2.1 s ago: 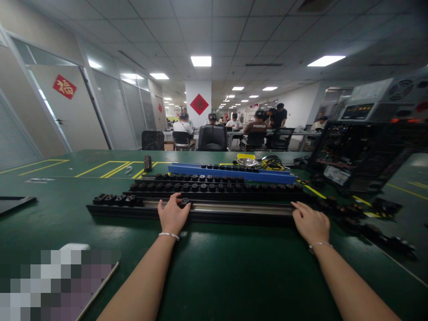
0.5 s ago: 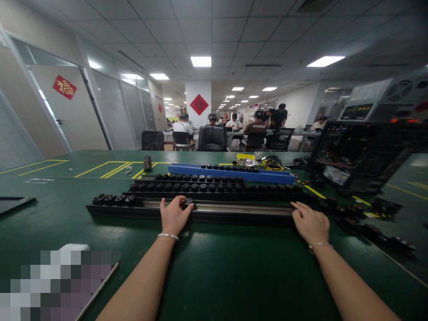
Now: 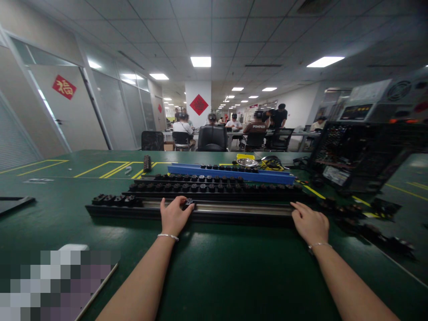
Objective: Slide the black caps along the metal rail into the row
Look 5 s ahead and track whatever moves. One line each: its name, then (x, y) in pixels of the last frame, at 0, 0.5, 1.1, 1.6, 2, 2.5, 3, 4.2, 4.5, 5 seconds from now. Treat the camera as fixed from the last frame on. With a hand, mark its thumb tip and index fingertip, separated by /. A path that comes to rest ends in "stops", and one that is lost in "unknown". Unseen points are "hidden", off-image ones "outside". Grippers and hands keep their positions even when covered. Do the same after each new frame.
black round cap: (190, 203) (191, 203) (193, 203) (194, 204) (196, 205) (197, 204) (199, 204) (204, 205) stops
left hand: (192, 204)/(187, 201) (193, 204)/(188, 201) (194, 205)/(189, 202) (194, 204)/(190, 202) (191, 201)/(192, 204) (192, 202)/(193, 205) (193, 203)/(194, 206) (202, 207)/(201, 205) stops

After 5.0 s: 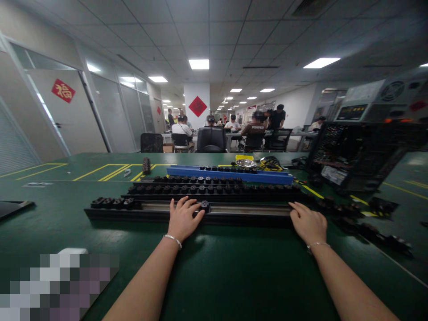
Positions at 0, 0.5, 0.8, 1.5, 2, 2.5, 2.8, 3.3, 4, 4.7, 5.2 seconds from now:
black round cap: (205, 206) (208, 207) (209, 207) (212, 207) (214, 207) (215, 207) (216, 208) (221, 207) (224, 207) (227, 207) (228, 207)
left hand: (203, 211)/(202, 207) (206, 213)/(205, 206) (208, 215)/(206, 206) (210, 216)/(207, 205) (210, 217)/(211, 210) (211, 218)/(212, 209) (214, 221)/(213, 209) (215, 221)/(216, 209) (213, 223)/(217, 209) (211, 222)/(215, 207) (210, 222)/(212, 204)
right hand: (295, 210)/(289, 205) (295, 211)/(289, 205) (295, 211)/(289, 205) (295, 211)/(289, 204) (295, 210)/(289, 204) (295, 211)/(289, 204) (294, 210)/(289, 204) (230, 216)/(229, 205) (220, 208)/(223, 203) (223, 208)/(226, 204) (226, 208)/(228, 204)

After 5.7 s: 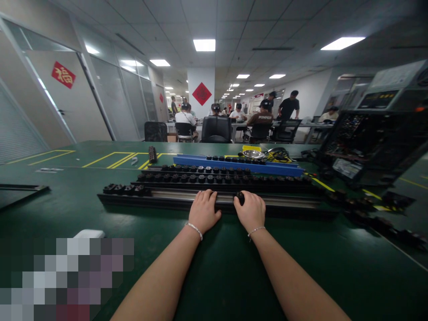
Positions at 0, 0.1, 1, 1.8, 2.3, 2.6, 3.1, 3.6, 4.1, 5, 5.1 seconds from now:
black round cap: (241, 197) (241, 196) (242, 197) (242, 197) (245, 197) (246, 197) (248, 197) (249, 196) (251, 196) (256, 196) (256, 197)
right hand: (238, 198)/(240, 194) (238, 198)/(240, 194) (238, 198)/(241, 192) (239, 198)/(242, 193) (241, 198)/(244, 193) (243, 199)/(245, 193) (244, 199)/(247, 193) (246, 198)/(249, 191) (249, 198)/(252, 191) (253, 198)/(256, 191) (253, 198)/(256, 191)

